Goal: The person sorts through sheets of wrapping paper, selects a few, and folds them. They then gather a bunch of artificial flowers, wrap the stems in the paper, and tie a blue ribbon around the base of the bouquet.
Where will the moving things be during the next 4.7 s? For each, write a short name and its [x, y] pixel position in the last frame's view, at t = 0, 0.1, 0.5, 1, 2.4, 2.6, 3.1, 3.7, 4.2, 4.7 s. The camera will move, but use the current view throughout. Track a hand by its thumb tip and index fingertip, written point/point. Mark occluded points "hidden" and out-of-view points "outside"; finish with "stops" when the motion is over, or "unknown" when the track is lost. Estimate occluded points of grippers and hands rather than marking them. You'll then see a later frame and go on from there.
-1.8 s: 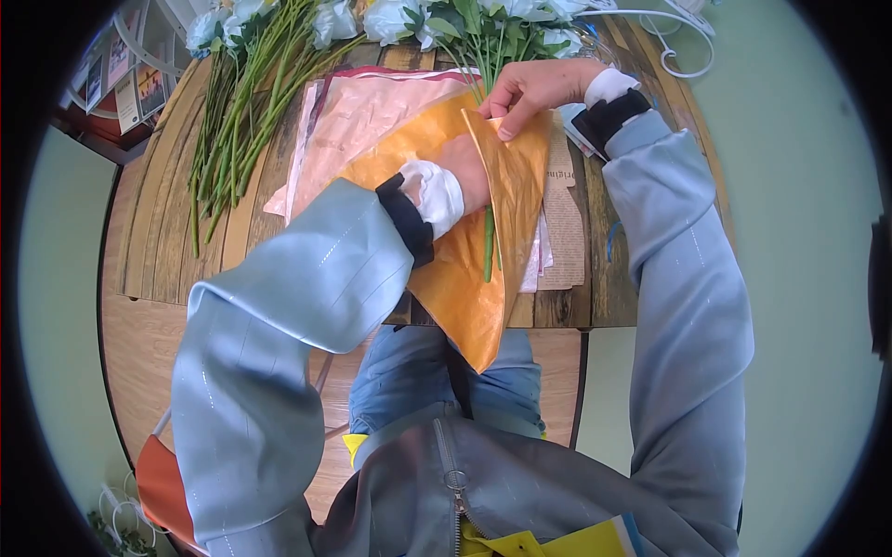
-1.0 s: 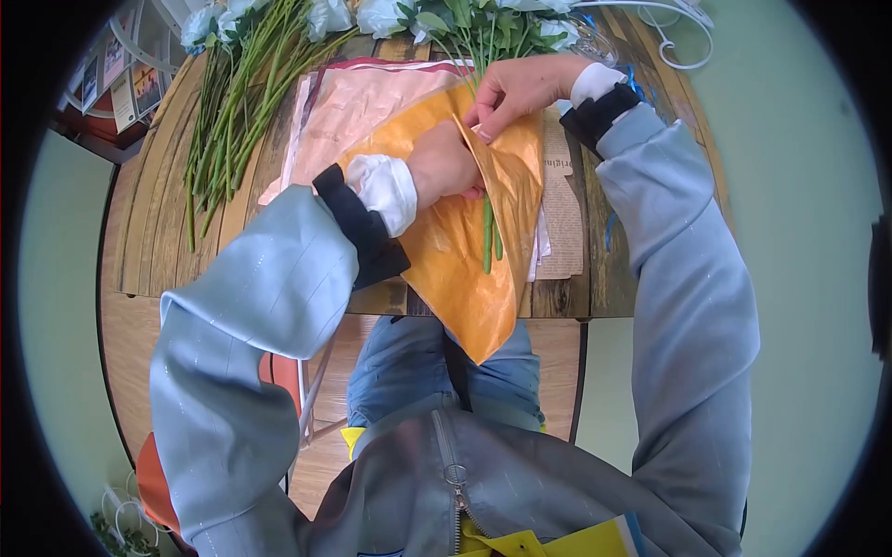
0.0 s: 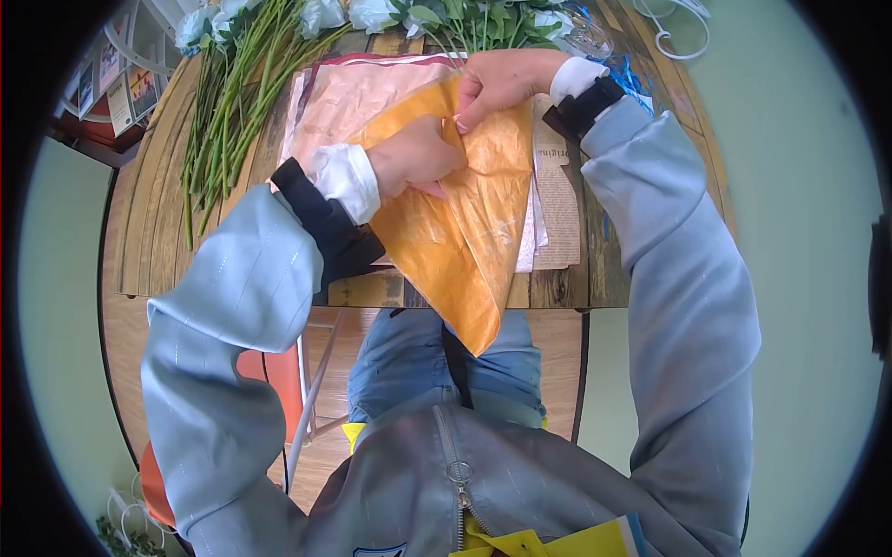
orange wrapping paper: [460, 209] [461, 209] [461, 210] [461, 208] [454, 206] [454, 204] [443, 201] [450, 199] [475, 199] [480, 196]
left hand: [471, 159]/[455, 147] [466, 157]/[454, 146] [457, 151]/[450, 141] [450, 153]/[442, 130] [446, 142]/[420, 117] [443, 140]/[419, 115] [365, 127]/[345, 107] [362, 140]/[400, 127] [452, 124]/[454, 103] [477, 117]/[471, 112]
right hand: [463, 131]/[475, 123] [464, 130]/[476, 121] [467, 130]/[476, 122] [464, 123]/[473, 118] [451, 135]/[465, 112] [447, 139]/[466, 108] [448, 134]/[468, 107] [447, 135]/[468, 108] [445, 113]/[444, 100] [445, 109]/[436, 94]

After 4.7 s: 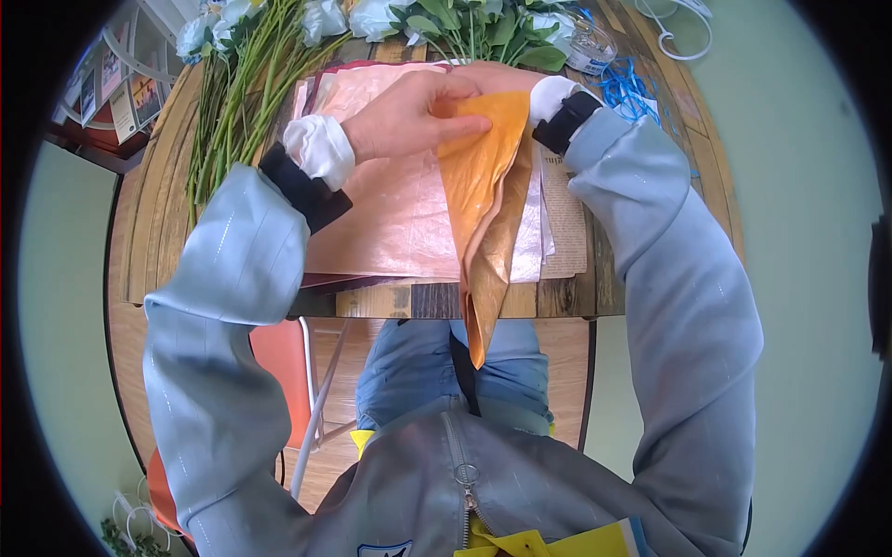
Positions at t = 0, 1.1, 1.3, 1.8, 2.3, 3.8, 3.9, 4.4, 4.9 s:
orange wrapping paper: [486, 206] [496, 205] [498, 206] [502, 210] [504, 210] [485, 190] [486, 189] [491, 185] [499, 182]
bunch of pale blue artificial roses: [484, 28] [483, 22] [486, 20] [485, 14] [482, 3] [512, 18] [513, 16] [514, 19] [519, 23]
left hand: [483, 126]/[477, 121] [496, 125]/[491, 112] [496, 130]/[494, 116] [504, 132]/[503, 118] [500, 131]/[498, 99] [491, 119]/[497, 114] [492, 117]/[497, 115] [490, 107]/[501, 102] [494, 102]/[504, 96]
right hand: [450, 118]/[441, 102] [471, 120]/[465, 111] [465, 119]/[466, 118] [466, 107]/[466, 113] [498, 106]/[449, 69] [577, 233]/[565, 228] [570, 196]/[561, 190] [562, 271]/[549, 271] [529, 339]/[551, 331]

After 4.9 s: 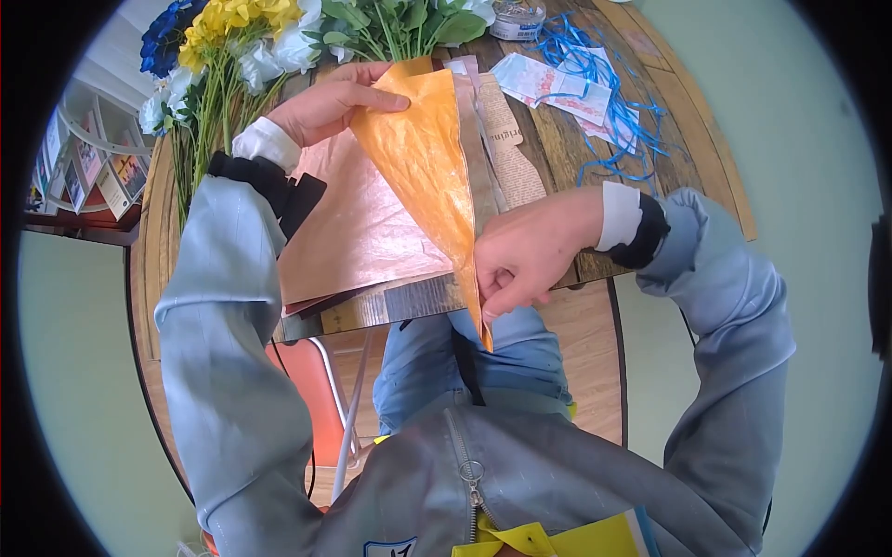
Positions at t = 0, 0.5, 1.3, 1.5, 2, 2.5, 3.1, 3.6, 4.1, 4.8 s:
orange wrapping paper: [429, 174] [422, 172] [417, 171] [418, 173] [418, 166] [419, 163] [416, 164] [422, 164] [421, 163] [412, 132]
bunch of pale blue artificial roses: [399, 19] [398, 18] [394, 17] [397, 20] [396, 22] [391, 17] [367, 3] [361, 1] [356, 3] [353, 1]
left hand: [407, 101]/[423, 90] [405, 99]/[424, 81] [404, 98]/[423, 83] [405, 100]/[424, 83] [404, 95]/[422, 78] [400, 93]/[418, 75] [399, 98]/[413, 81] [406, 98]/[404, 84] [383, 100]/[389, 98] [385, 120]/[387, 129]
right hand: [496, 322]/[524, 309] [460, 283]/[466, 274] [454, 253]/[450, 250] [468, 266]/[475, 258] [448, 290]/[478, 289] [429, 205]/[452, 203] [401, 77]/[379, 25] [413, 94]/[375, 66] [410, 97]/[404, 93] [409, 85]/[419, 89]

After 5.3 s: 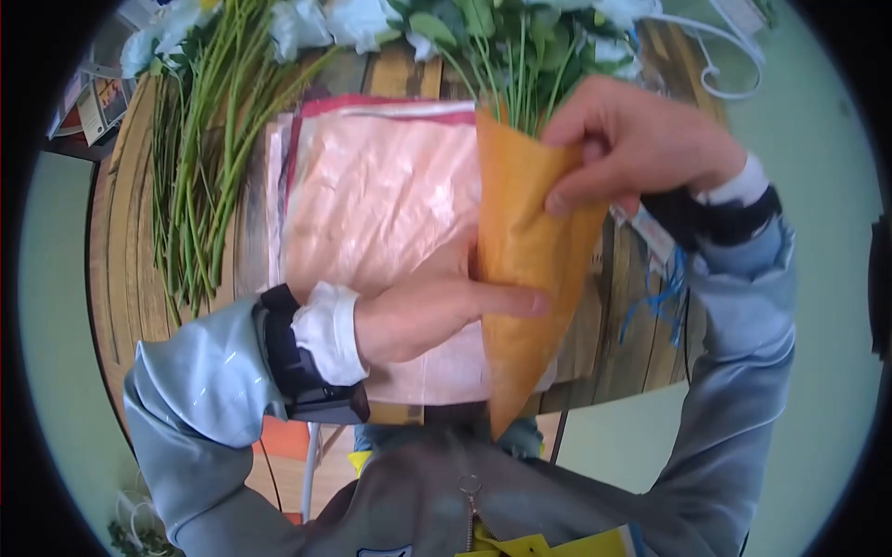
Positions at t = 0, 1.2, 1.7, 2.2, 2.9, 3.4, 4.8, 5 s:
orange wrapping paper: [530, 253] [511, 257] [508, 260] [506, 248] [502, 238] [506, 235] [515, 224] [513, 217]
bunch of pale blue artificial roses: [516, 31] [506, 20] [508, 11] [510, 11] [503, 5] outside outside outside
left hand: [542, 306]/[541, 239] [534, 344]/[531, 301] [535, 339]/[527, 311] [538, 286]/[525, 237] [539, 261]/[526, 219] [543, 265]/[526, 207] [555, 267]/[511, 197] [563, 264]/[503, 192]
right hand: [561, 210]/[554, 207] [521, 179]/[523, 174] [519, 178]/[515, 168] [515, 176]/[508, 164] [508, 177]/[507, 170] [510, 176]/[505, 162] [551, 188]/[546, 153] [559, 185]/[554, 156]

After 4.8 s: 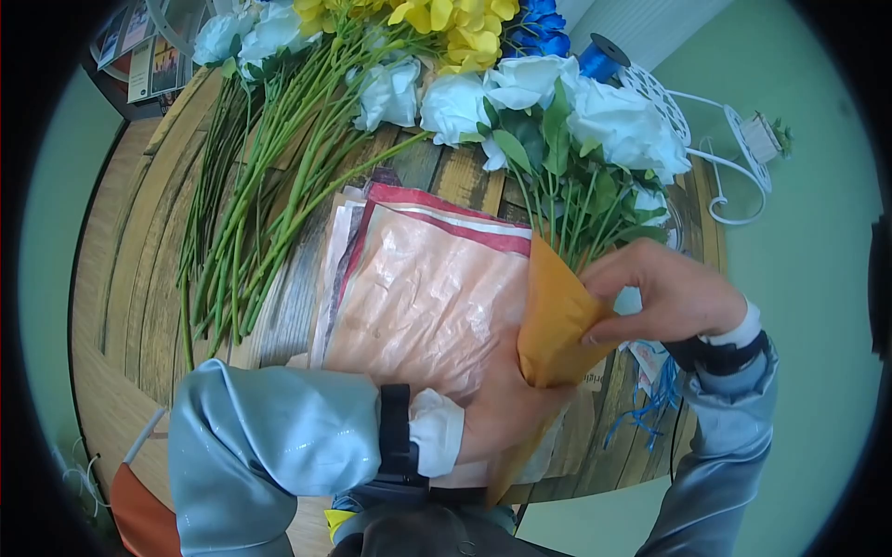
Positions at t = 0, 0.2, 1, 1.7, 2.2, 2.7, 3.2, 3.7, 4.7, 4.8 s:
orange wrapping paper: [553, 355] [553, 350] [554, 343] [555, 342] [555, 339] [554, 340] [556, 338] [562, 336] [578, 443] [583, 454]
bunch of pale blue artificial roses: [564, 146] [560, 142] [565, 140] [570, 142] [570, 141] [570, 142] [573, 142] [583, 141] [768, 94] [788, 78]
left hand: [573, 389]/[546, 324] [581, 388]/[541, 320] [585, 373]/[541, 320] [570, 357]/[562, 323] [588, 359]/[577, 322] [580, 357]/[579, 326] [580, 356]/[578, 328] [567, 347]/[574, 323] [602, 438]/[616, 393] [612, 441]/[625, 394]
right hand: [596, 340]/[596, 310] [602, 339]/[601, 314] [610, 336]/[605, 316] [609, 339]/[592, 323] [606, 339]/[603, 320] [601, 347]/[595, 330] [602, 347]/[600, 328] [614, 340]/[613, 324] [739, 350]/[717, 319] [750, 381]/[708, 325]

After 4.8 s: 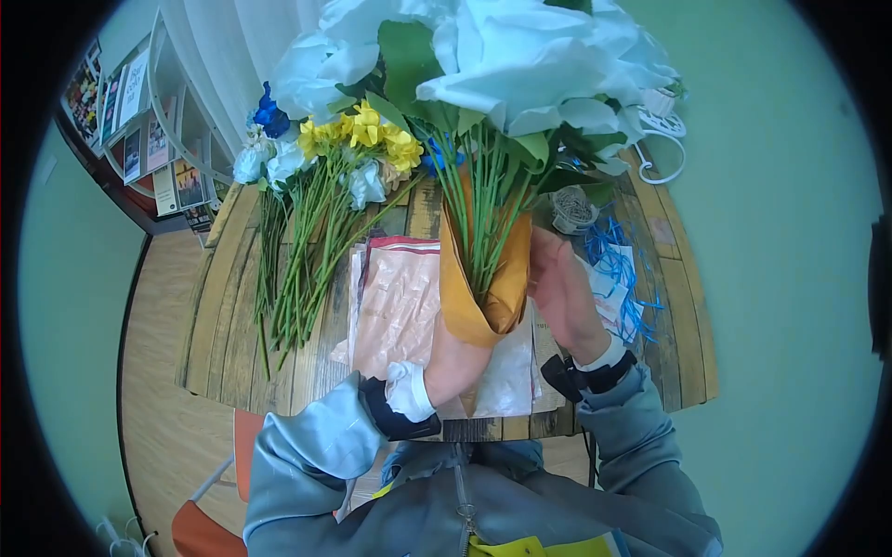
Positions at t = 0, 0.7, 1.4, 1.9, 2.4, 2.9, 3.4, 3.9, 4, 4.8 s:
orange wrapping paper: [479, 317] [468, 313] [474, 322] [461, 263] [449, 240] [446, 252] [438, 236] [447, 259] [447, 264] [454, 274]
bunch of pale blue artificial roses: [491, 91] [478, 100] [499, 100] [460, 85] [448, 81] [453, 93] [447, 115] [475, 117] [477, 122] [481, 130]
left hand: [505, 314]/[496, 282] [491, 308]/[486, 282] [504, 309]/[486, 267] [497, 250]/[489, 258] [483, 222]/[473, 238] [475, 237]/[466, 250] [474, 222]/[458, 239] [480, 252]/[471, 265] [481, 258]/[473, 269] [488, 269]/[480, 278]
right hand: [563, 241]/[526, 228] [515, 188]/[474, 175] [534, 291]/[464, 236] [458, 355]/[442, 334] [450, 358]/[440, 352] [465, 346]/[447, 326] [466, 397]/[461, 397] [520, 316]/[512, 313] [549, 295]/[543, 293] [572, 289]/[574, 287]

